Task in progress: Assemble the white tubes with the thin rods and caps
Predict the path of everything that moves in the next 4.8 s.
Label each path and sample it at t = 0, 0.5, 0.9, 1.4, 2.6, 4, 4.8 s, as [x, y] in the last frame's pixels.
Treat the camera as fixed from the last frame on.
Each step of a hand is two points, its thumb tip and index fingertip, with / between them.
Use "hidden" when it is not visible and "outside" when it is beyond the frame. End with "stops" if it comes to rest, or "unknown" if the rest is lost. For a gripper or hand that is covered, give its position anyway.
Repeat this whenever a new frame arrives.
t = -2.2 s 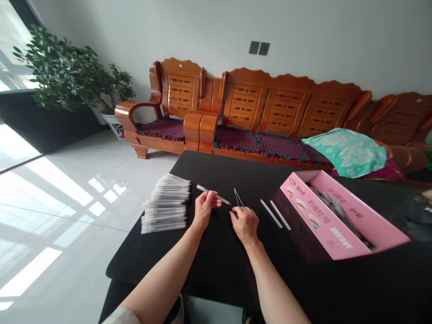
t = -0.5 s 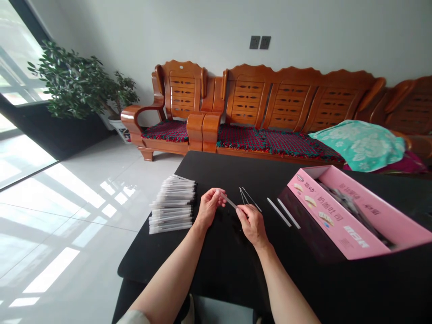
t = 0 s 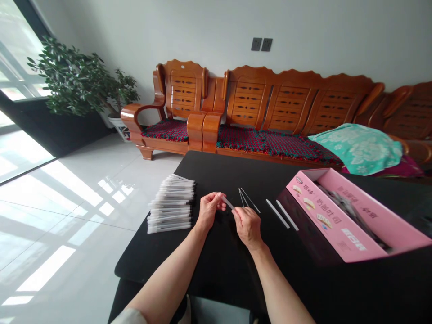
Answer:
translucent white pen tube: [233, 208] [232, 209] [231, 209] [232, 209] [273, 212] [280, 216] [280, 216]
left hand: [222, 193]/[225, 197] [225, 195]/[230, 197] [224, 195]/[228, 199] [224, 195]/[228, 200] [222, 200]/[219, 198] [199, 192]/[204, 191] [185, 195]/[189, 192]
right hand: [235, 211]/[233, 216] [235, 211]/[231, 215] [233, 211]/[233, 216] [233, 212]/[232, 218] [273, 212]/[272, 208] [272, 207]/[270, 207] [273, 207]/[270, 208]

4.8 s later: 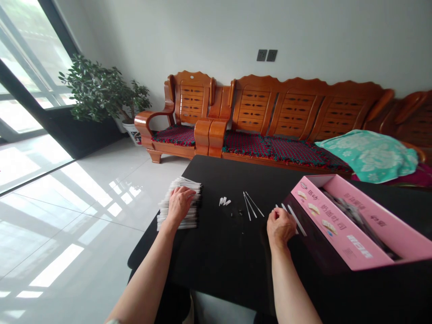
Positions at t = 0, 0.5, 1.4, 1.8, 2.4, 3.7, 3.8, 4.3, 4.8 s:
translucent white pen tube: hidden [200, 192] [228, 199] [223, 198] stops
left hand: [192, 196]/[196, 194] [206, 192]/[210, 192] [229, 198]/[233, 200] [224, 196]/[227, 199] stops
right hand: [277, 211]/[274, 211] [270, 208]/[269, 208] [244, 212]/[241, 212] [240, 213]/[236, 215] stops

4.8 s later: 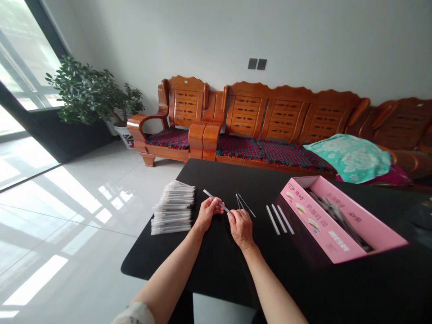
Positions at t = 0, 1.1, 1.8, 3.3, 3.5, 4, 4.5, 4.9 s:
translucent white pen tube: [217, 201] [218, 198] [215, 196] [232, 209] stops
thin pen refill rod: hidden [229, 209] [231, 210] [245, 205] stops
small white end cap: [205, 191] [207, 189] [204, 188] [226, 199] stops
left hand: [218, 198]/[221, 201] [222, 194]/[222, 200] [217, 195]/[220, 197] [227, 201]/[231, 198] [227, 200]/[230, 199] [225, 199]/[225, 204] [226, 200]/[229, 203] [224, 199]/[231, 197]
right hand: [231, 213]/[229, 214] [240, 212]/[238, 214] [237, 213]/[234, 215] [235, 213]/[230, 212] [234, 213]/[229, 216] stops

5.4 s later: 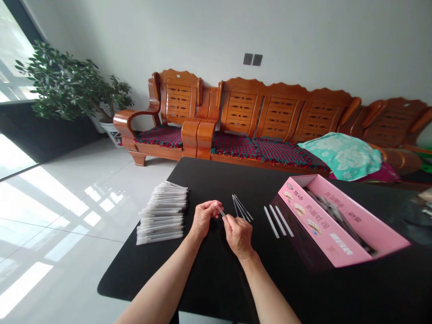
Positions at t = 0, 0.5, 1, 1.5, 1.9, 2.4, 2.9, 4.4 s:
translucent white pen tube: [225, 217] [226, 216] [225, 218] [226, 217] [223, 221] [266, 216] [269, 217] [272, 221]
left hand: [218, 203]/[221, 204] [220, 203]/[228, 204] [218, 202]/[221, 206] [218, 203]/[222, 204] [210, 197]/[213, 200] [216, 204]/[213, 204] [214, 206]/[213, 204] [229, 210]/[235, 204]
right hand: [226, 218]/[224, 222] [229, 218]/[224, 223] [224, 217]/[224, 221] [227, 218]/[221, 223] [224, 221]/[224, 227] [265, 214]/[264, 213] [271, 216]/[268, 216] [248, 214]/[246, 215]

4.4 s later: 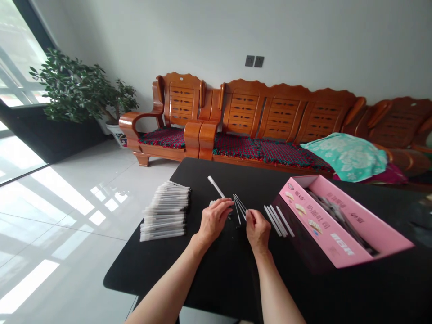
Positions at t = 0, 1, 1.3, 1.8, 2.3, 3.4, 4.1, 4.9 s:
translucent white pen tube: [219, 192] [222, 200] [217, 201] [217, 200] [217, 200] [207, 198] [213, 200] [223, 204]
thin pen refill rod: hidden hidden hidden hidden hidden [224, 209] [229, 212] [245, 206]
small white end cap: [210, 179] [212, 187] [205, 189] [206, 189] [205, 189] [193, 190] [201, 189] [211, 191]
left hand: [229, 208]/[235, 203] [224, 201]/[223, 199] [221, 199]/[222, 201] [221, 200]/[222, 202] [221, 200]/[222, 202] [211, 196]/[212, 198] [217, 198]/[218, 200] [226, 204]/[226, 202]
right hand: [249, 212]/[246, 214] [235, 215]/[232, 216] [233, 216]/[229, 217] [233, 216]/[229, 216] [230, 217]/[232, 212] [233, 218]/[233, 219] [233, 216]/[230, 213] [246, 210]/[243, 209]

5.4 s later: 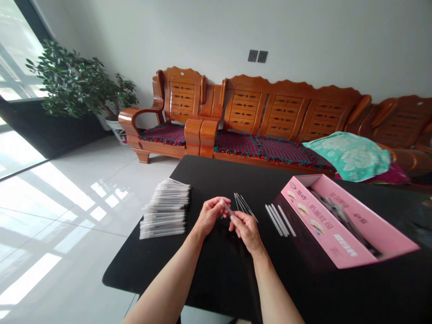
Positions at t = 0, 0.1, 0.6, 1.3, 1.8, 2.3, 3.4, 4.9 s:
translucent white pen tube: [231, 212] [233, 213] [229, 213] [229, 214] [236, 211] [268, 216] [272, 219] [272, 219]
small white end cap: [223, 202] [224, 202] hidden hidden [213, 199] [211, 201] [212, 202] hidden
left hand: [224, 200]/[230, 201] [225, 201]/[232, 201] [220, 198]/[225, 200] [220, 198]/[225, 200] [209, 192]/[214, 193] [212, 199]/[212, 200] [199, 194]/[203, 190] [237, 210]/[242, 211]
right hand: [233, 216]/[227, 217] [234, 215]/[227, 220] [229, 215]/[226, 217] [231, 214]/[225, 216] [237, 214]/[233, 211] [270, 217]/[268, 212] [267, 214]/[265, 212] [243, 213]/[239, 219]

